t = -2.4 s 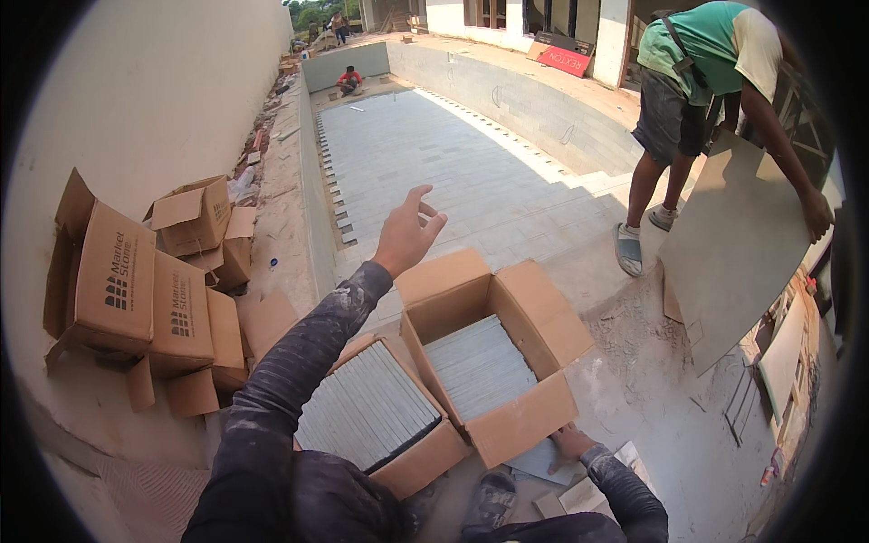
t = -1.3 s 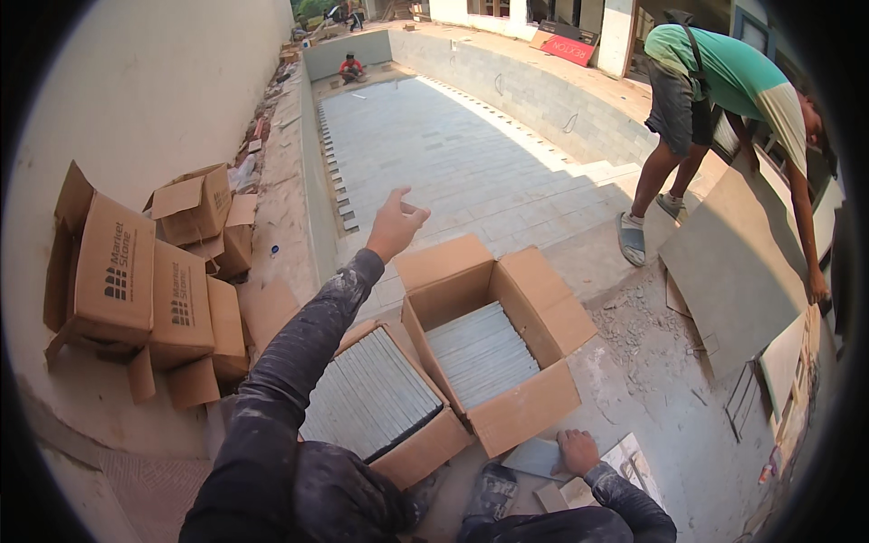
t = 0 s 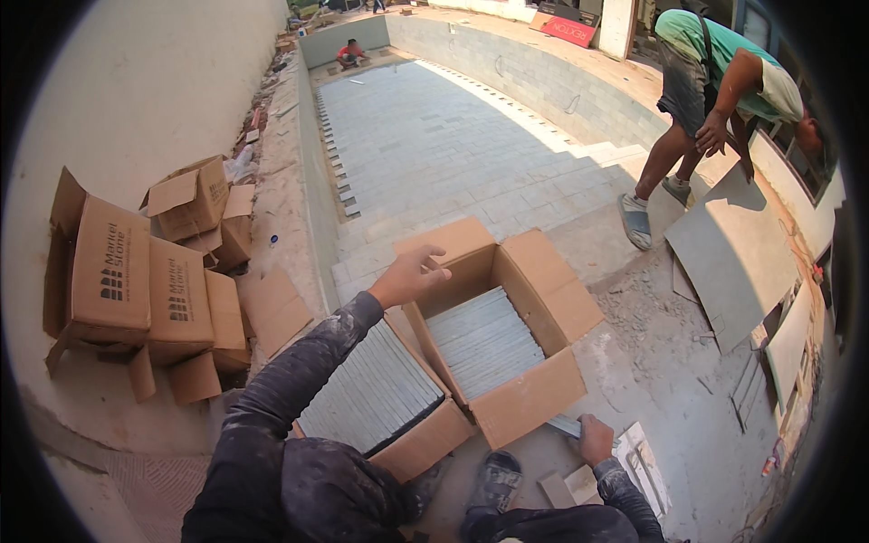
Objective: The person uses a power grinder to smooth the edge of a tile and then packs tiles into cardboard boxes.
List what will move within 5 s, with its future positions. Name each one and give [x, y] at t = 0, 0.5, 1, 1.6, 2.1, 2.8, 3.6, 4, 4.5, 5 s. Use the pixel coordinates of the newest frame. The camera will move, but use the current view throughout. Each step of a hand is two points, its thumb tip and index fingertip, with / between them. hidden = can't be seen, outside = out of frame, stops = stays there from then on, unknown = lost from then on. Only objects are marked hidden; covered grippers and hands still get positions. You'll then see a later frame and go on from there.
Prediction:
small stack of grey stone tiles: [568, 428] [569, 427] [588, 438] [655, 363] [465, 267] [444, 284] [485, 288] [498, 300] [494, 301] [469, 307]
left hand: [446, 273]/[440, 254] [446, 287]/[441, 270] [460, 306]/[455, 292] [474, 370]/[473, 347] [479, 360]/[470, 323] [476, 365]/[468, 329] [484, 267]/[481, 240] [488, 279]/[493, 250] [480, 293]/[496, 258] [459, 313]/[466, 277]
right hand: [570, 438]/[580, 422] [574, 442]/[577, 423] [597, 457]/[606, 438] [650, 395]/[662, 368] [495, 287]/[493, 261] [475, 290]/[464, 269] [485, 313]/[482, 285] [491, 319]/[487, 289] [490, 323]/[489, 289] [481, 331]/[478, 294]

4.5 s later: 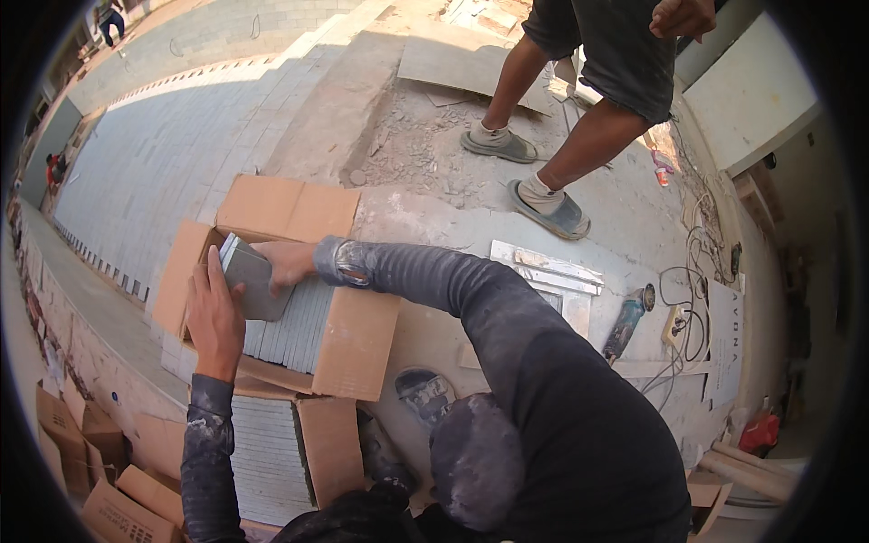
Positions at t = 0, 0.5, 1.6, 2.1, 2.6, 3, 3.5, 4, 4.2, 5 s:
small stack of grey stone tiles: [253, 278] [238, 306] [239, 322] [252, 313] [250, 313] [244, 311] [210, 301] [212, 307] [209, 304] [224, 296]
left hand: [232, 287]/[211, 248] [231, 325]/[202, 295] [232, 332]/[207, 314] [238, 334]/[214, 317] [241, 334]/[219, 318] [237, 332]/[212, 309] [209, 329]/[191, 314] [210, 332]/[192, 323] [203, 330]/[187, 321] [217, 324]/[201, 311]
right hand: [272, 297]/[247, 268] [273, 310]/[242, 281] [271, 310]/[240, 292] [254, 271]/[268, 281] [254, 294]/[247, 266] [271, 300]/[248, 286] [226, 262]/[213, 265] [223, 268]/[209, 272] [228, 263]/[206, 269] [241, 269]/[218, 270]

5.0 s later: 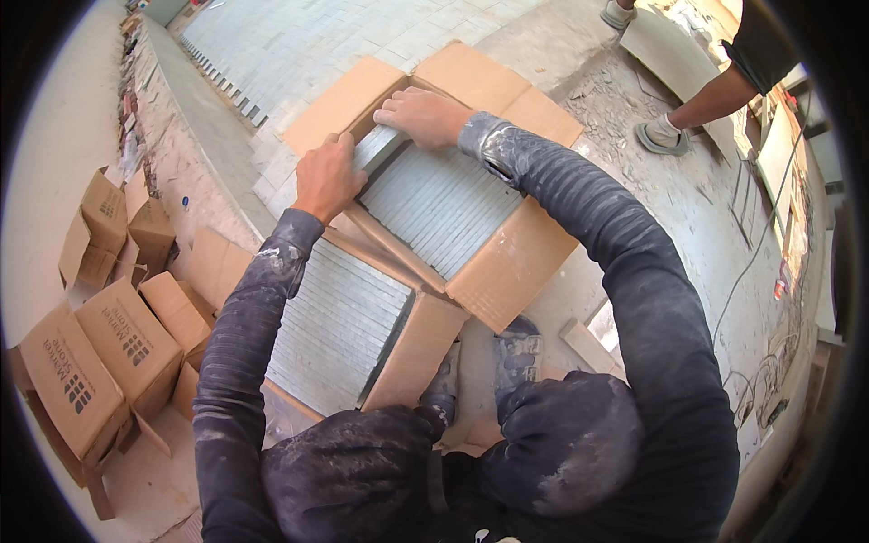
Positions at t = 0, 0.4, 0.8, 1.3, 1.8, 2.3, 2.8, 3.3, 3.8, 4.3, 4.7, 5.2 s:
left hand: [357, 172]/[346, 151] [358, 171]/[349, 155] [357, 173]/[347, 159] [353, 167]/[349, 163] [349, 169]/[346, 164] [352, 174]/[346, 163] [360, 175]/[352, 164] [352, 172]/[349, 167] [360, 165]/[359, 158] [361, 172]/[357, 163] stops
right hand: [411, 131]/[384, 120] [408, 133]/[393, 127] [393, 132]/[384, 129] [396, 134]/[386, 130] [392, 146]/[385, 132] [399, 140]/[389, 130] [412, 132]/[398, 124] [406, 125]/[389, 121] [413, 134]/[401, 125] [407, 140]/[397, 131] [404, 156]/[394, 137] [398, 157]/[397, 138]

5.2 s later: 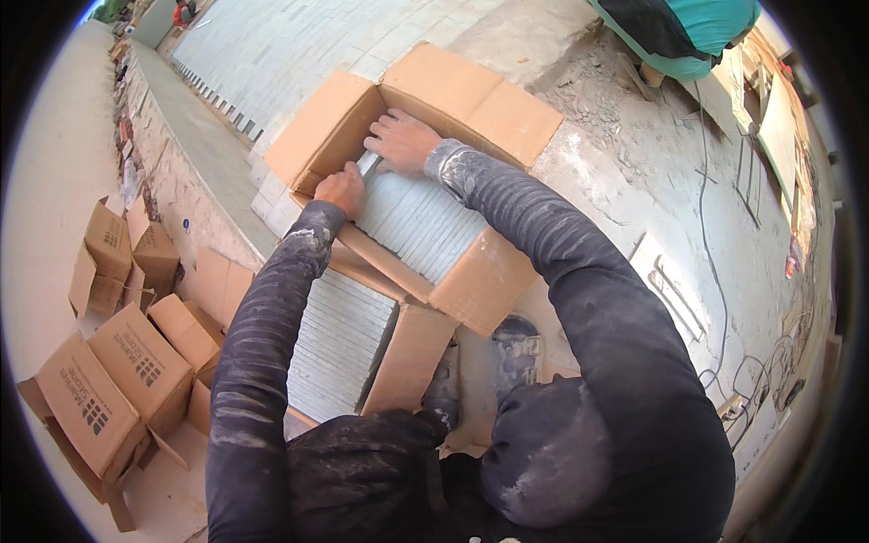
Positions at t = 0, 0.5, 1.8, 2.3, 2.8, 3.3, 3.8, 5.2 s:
small stack of grey stone tiles: [368, 163] [374, 166] [381, 157] [382, 154] [384, 152] [377, 154] [374, 158] [364, 164]
left hand: [354, 189]/[347, 177] [363, 187]/[357, 179] [366, 177]/[364, 180] [371, 174]/[369, 175] [373, 173]/[370, 170] [368, 173]/[367, 174] [369, 182]/[368, 185] [349, 178]/[348, 182]
right hand: [383, 166]/[379, 147] [383, 172]/[378, 149] [406, 180]/[392, 128] [400, 170]/[392, 125] [400, 183]/[396, 126] [398, 198]/[386, 151] [390, 171]/[375, 144] [378, 159]/[382, 159]

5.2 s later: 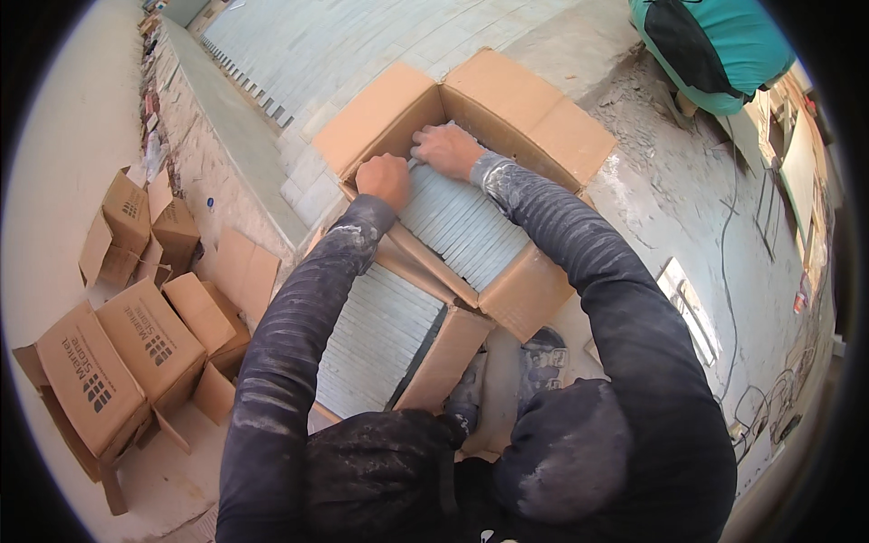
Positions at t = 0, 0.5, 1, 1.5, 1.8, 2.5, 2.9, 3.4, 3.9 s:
small stack of grey stone tiles: [413, 162] [406, 166] [408, 165] [419, 152] [417, 161] [418, 157] [417, 152] [421, 158] [417, 89]
left hand: [395, 174]/[393, 177] [384, 170]/[380, 175] [390, 166]/[387, 169] [387, 179]/[383, 182] [400, 214]/[392, 205] [400, 216]/[392, 211] [394, 213]/[384, 200] [403, 161]/[401, 158] [350, 200]/[344, 178]
right hand: [426, 158]/[429, 158] [420, 154]/[421, 155] [418, 156]/[420, 156] [415, 189]/[411, 181] [405, 210]/[393, 179] [408, 217]/[390, 186] [404, 212]/[387, 181] [503, 121]/[514, 88] [520, 176]/[528, 141]

